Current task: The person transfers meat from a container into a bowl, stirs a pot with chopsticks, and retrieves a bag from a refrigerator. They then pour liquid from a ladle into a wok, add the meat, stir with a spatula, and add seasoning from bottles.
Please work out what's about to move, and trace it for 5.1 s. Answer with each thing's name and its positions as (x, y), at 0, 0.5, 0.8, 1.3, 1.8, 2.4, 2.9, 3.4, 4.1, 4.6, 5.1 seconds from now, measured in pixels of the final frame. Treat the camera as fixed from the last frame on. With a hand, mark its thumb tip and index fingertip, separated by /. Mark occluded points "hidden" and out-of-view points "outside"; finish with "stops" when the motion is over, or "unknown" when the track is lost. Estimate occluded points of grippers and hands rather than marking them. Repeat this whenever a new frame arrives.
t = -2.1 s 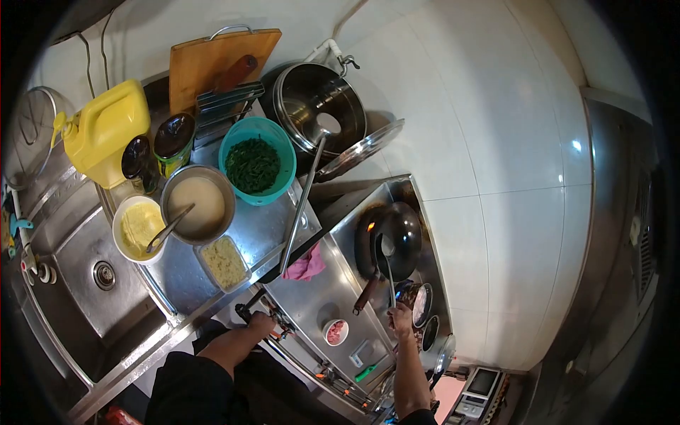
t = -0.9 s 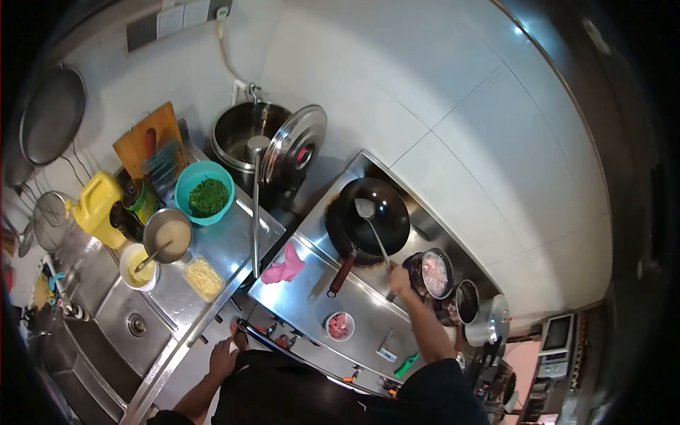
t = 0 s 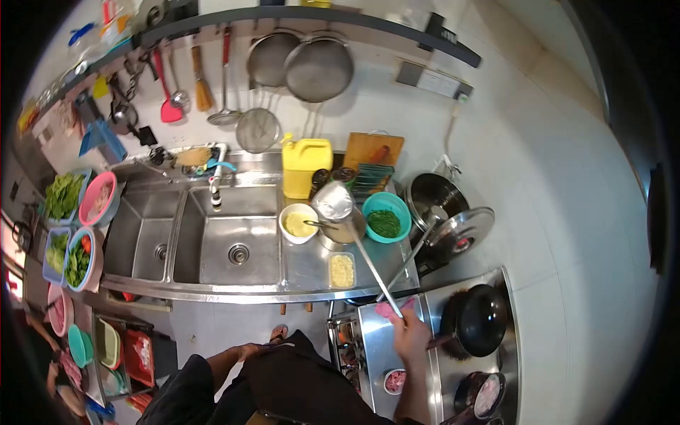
long metal spatula: (359, 246) (257, 270) (327, 268) (476, 349) (475, 336) (463, 336) (457, 346) (450, 357) (461, 348) stops
left hand: (270, 349)/(271, 353) (251, 342)/(250, 349) (267, 325)/(267, 321) (277, 338)/(277, 340) (275, 349)/(273, 344) (272, 343)/(272, 343) unknown
right hand: (396, 315)/(400, 317) (288, 304)/(289, 294) (343, 331)/(346, 325) (456, 376)/(458, 378) (466, 357)/(465, 359) (441, 361)/(441, 361) unknown

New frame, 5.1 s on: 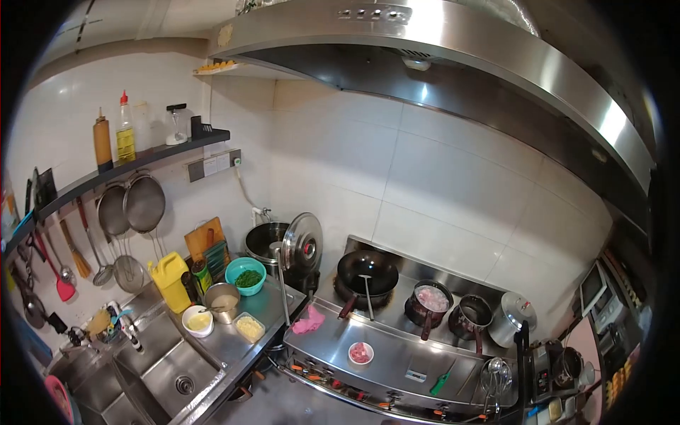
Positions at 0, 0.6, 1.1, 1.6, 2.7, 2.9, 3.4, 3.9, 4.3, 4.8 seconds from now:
long metal spatula: (368, 295) (368, 295) (385, 274) (367, 266) (245, 295) (258, 289) (252, 296) (242, 294) (244, 296) (355, 281)
small metal ladle: (214, 309) (214, 309) (214, 309) (214, 309) (209, 307) (213, 301) (214, 294) (204, 294) (216, 283) (330, 255)
left hand: (264, 411)/(264, 410) outside (274, 401)/(276, 401) (265, 399)/(265, 400) (205, 304)/(202, 307) (205, 293)/(209, 298) (206, 293)/(209, 295) (186, 296)/(195, 300) (199, 281)/(207, 286) (316, 246)/(320, 254)
right hand: (378, 424)/outside (374, 317)/(379, 312) (400, 288)/(403, 293) (377, 283)/(379, 290) (277, 326)/(277, 323) (282, 323)/(283, 321) (278, 326)/(280, 324) (263, 317)/(264, 314) (269, 316)/(265, 319) (364, 311)/(364, 309)

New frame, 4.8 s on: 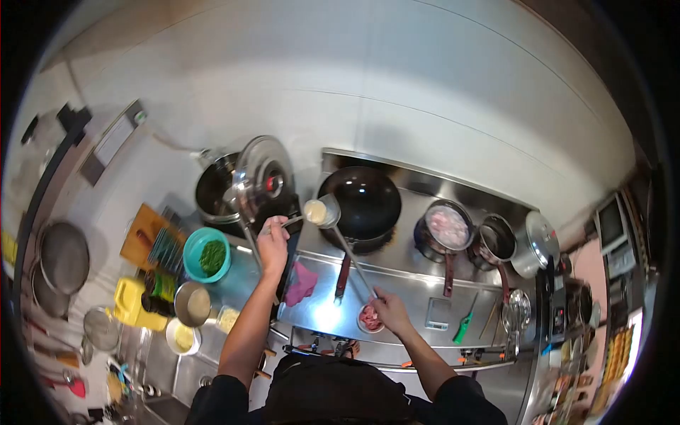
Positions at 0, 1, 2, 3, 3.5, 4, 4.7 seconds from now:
long metal spatula: (348, 251) (390, 240) (209, 310) (379, 238) (371, 195) (399, 220) (369, 223)
small metal ladle: (301, 217) (341, 200) (183, 325) (197, 318) stops
left hand: (273, 219)/(284, 223) (319, 192)/(329, 199) (172, 343)/(180, 338) (247, 345)/(242, 337) (276, 353)/(286, 354) (339, 276)/(345, 280) (322, 296)/(318, 293)
right hand: (371, 299)/(370, 290) (399, 284)/(397, 278) (245, 332)/(242, 329) (410, 249)/(411, 253) (406, 206)/(406, 203) (432, 217)/(434, 216) (364, 255)/(361, 262)

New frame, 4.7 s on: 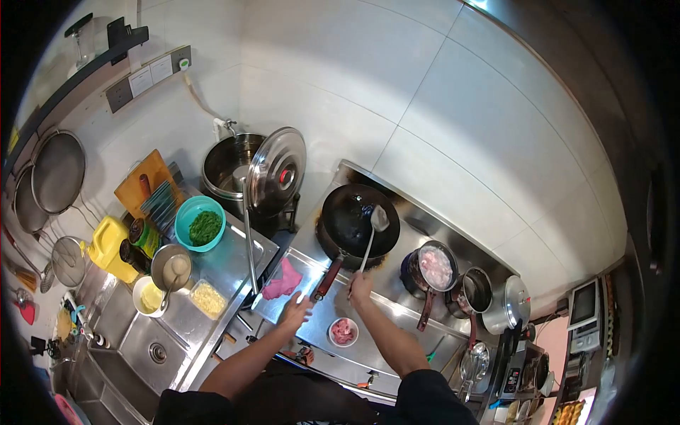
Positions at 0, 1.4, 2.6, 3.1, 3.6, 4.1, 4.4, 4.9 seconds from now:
long metal spatula: (370, 242) (380, 254) (384, 252) (392, 267) (375, 256) (369, 253) (377, 261) (366, 250)
small white bowl: (343, 333) (343, 333) (314, 246) (379, 214) (313, 225) (273, 268) (281, 291) (324, 325)
pink raw meat slices: (342, 331) (342, 331) (308, 243) (372, 240) (362, 234) (353, 232) (351, 235) (348, 223)
left hand: (306, 298)/(302, 295) (314, 340)/(312, 334) (303, 242)/(296, 240) (370, 223)/(368, 203) (299, 224)/(292, 222) (260, 271)/(263, 267) (272, 295)/(275, 291) (317, 324)/(315, 320)
right hand: (356, 271)/(352, 277) (404, 287)/(404, 290) (383, 290)/(384, 295) (387, 291)/(384, 295) (382, 287)/(383, 284) (380, 279)/(384, 278) (392, 288)/(397, 285) (377, 279)/(382, 276)

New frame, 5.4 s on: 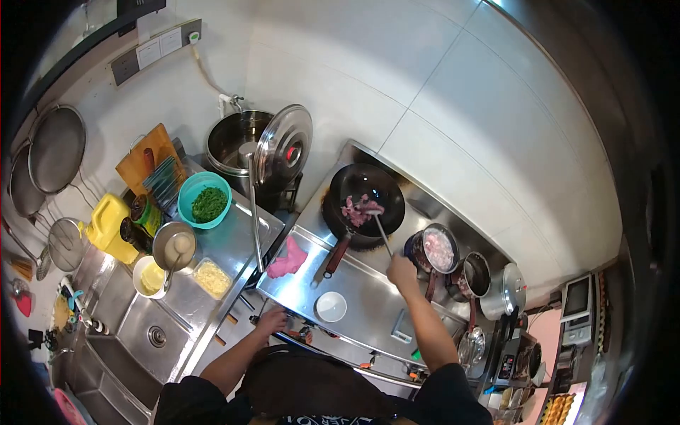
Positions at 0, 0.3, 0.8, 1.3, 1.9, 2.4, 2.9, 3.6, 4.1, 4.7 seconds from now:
long metal spatula: (381, 232) (373, 233) (386, 232) (381, 229) (382, 233) (383, 235) (388, 231) (413, 226) (381, 213) (377, 234)
pink raw meat slices: (359, 210) (356, 208) (364, 206) (362, 209) (365, 202) (360, 206) (364, 199) (363, 200) (368, 182) (356, 204)
left hand: (285, 316)/(286, 312) (241, 337)/(240, 333) (229, 355)/(230, 354) (232, 343)/(233, 342) (229, 348)/(231, 346) (229, 346)/(229, 346) (234, 340)/(233, 338) (231, 358)/(233, 355) (228, 357)/(229, 356) (234, 348)/(235, 346)
right hand: (392, 262)/(394, 260) (389, 261)/(392, 257) (393, 263)/(398, 262) (383, 259)/(388, 257) (389, 264)/(392, 264) (393, 263)/(396, 263) (407, 254)/(410, 251) (435, 232)/(435, 234) (390, 243)/(390, 248) (400, 261)/(402, 258)

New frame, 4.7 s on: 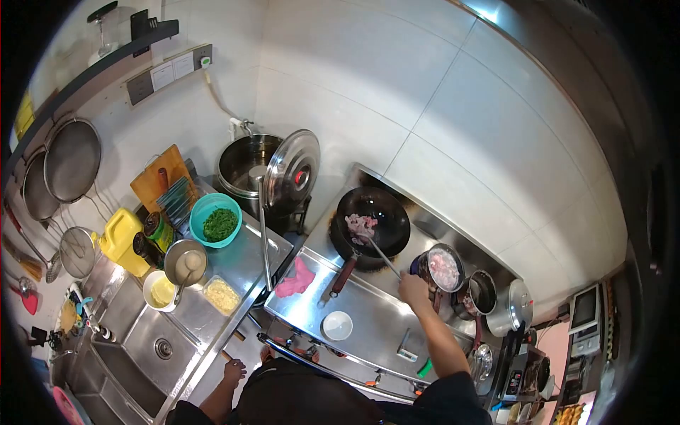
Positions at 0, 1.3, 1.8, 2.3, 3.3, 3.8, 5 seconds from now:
long metal spatula: (381, 255) (388, 248) (389, 245) (379, 236) (393, 241) (395, 237) (385, 251)
pink raw meat slices: (360, 226) (376, 227) (377, 224) (379, 225) (372, 237) (372, 228) (365, 228)
right hand: (404, 280)/(406, 278) (401, 273)/(403, 270) (408, 269)/(408, 268) (394, 257)/(396, 256) (415, 262)/(410, 256) (407, 268)/(406, 261) (398, 283)/(398, 275)

